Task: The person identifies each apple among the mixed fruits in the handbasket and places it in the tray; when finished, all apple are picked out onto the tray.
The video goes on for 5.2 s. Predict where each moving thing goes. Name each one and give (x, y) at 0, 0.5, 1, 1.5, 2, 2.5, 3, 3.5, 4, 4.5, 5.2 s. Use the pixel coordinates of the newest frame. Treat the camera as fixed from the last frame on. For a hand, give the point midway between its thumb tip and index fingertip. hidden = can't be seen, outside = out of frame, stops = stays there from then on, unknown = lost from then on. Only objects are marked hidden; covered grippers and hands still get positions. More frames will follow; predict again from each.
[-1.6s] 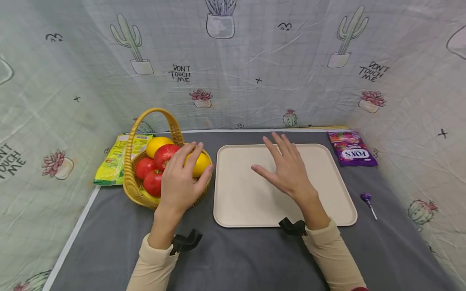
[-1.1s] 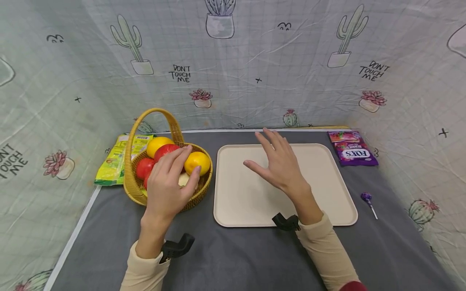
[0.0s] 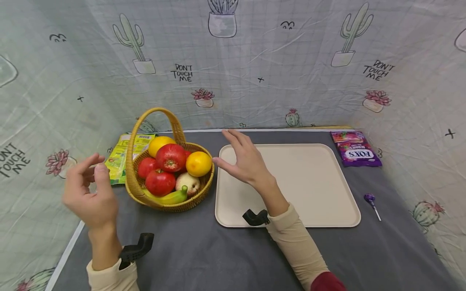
left hand: (95, 160) (105, 158) (122, 163) (128, 170) stops
right hand: (217, 146) (203, 149) (191, 146) (181, 147) (173, 151) (169, 149) (167, 147) (166, 149) (167, 151) (168, 154) (164, 152)

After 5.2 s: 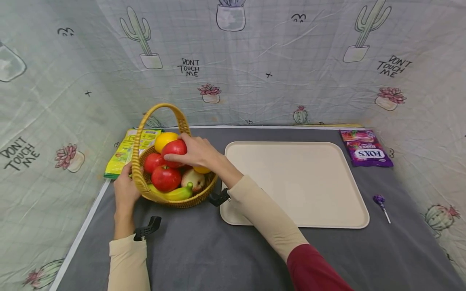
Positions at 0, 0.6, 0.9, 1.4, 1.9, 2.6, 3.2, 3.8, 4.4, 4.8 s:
red apple: (175, 153) (175, 152) (174, 148) (178, 145) (195, 142) (217, 144) (230, 144) (235, 149) stops
right hand: (170, 149) (170, 150) (168, 145) (173, 142) (190, 139) (215, 143) (228, 144) (234, 149) stops

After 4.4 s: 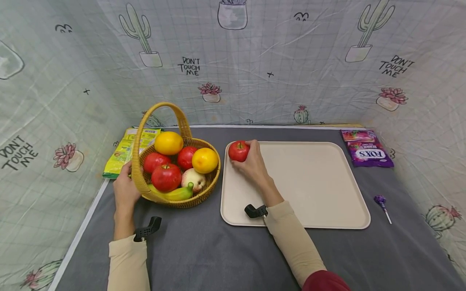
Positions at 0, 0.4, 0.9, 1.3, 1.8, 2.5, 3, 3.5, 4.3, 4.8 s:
right hand: (238, 152) (237, 151) (239, 150) (238, 150) (239, 145) (230, 131) (207, 133) (188, 138) (168, 152) (162, 162)

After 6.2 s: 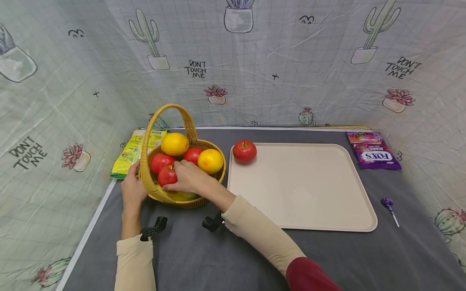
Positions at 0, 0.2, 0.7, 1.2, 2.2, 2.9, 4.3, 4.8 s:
red apple: (170, 178) (170, 178) (170, 178) (169, 174) (173, 169) (181, 167) (214, 165) (223, 159)
right hand: (167, 178) (167, 178) (166, 177) (166, 174) (170, 168) (177, 166) (210, 165) (219, 158)

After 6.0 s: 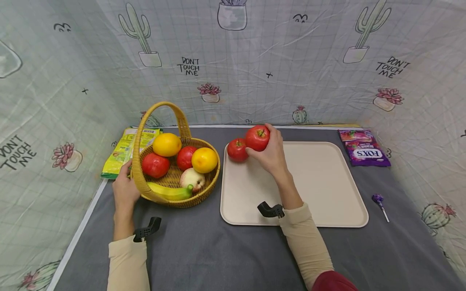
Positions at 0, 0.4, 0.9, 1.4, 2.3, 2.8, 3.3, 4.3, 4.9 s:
red apple: (258, 138) (264, 140) (266, 146) (265, 148) stops
right hand: (255, 136) (262, 138) (264, 144) (264, 146) (266, 140) (258, 134) (242, 127) (198, 133) (194, 148)

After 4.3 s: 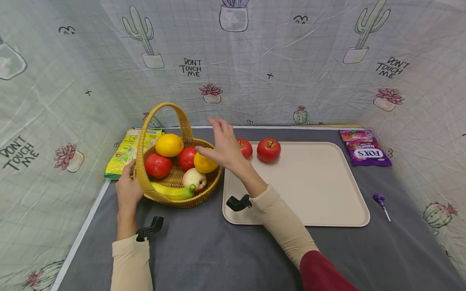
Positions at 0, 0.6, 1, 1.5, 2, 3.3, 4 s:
orange: (206, 161) (206, 161) (204, 160) (203, 159) (191, 155) (174, 176) (176, 177)
right hand: (200, 133) (196, 148) (198, 159) (199, 159) (187, 155) (169, 176) (174, 165)

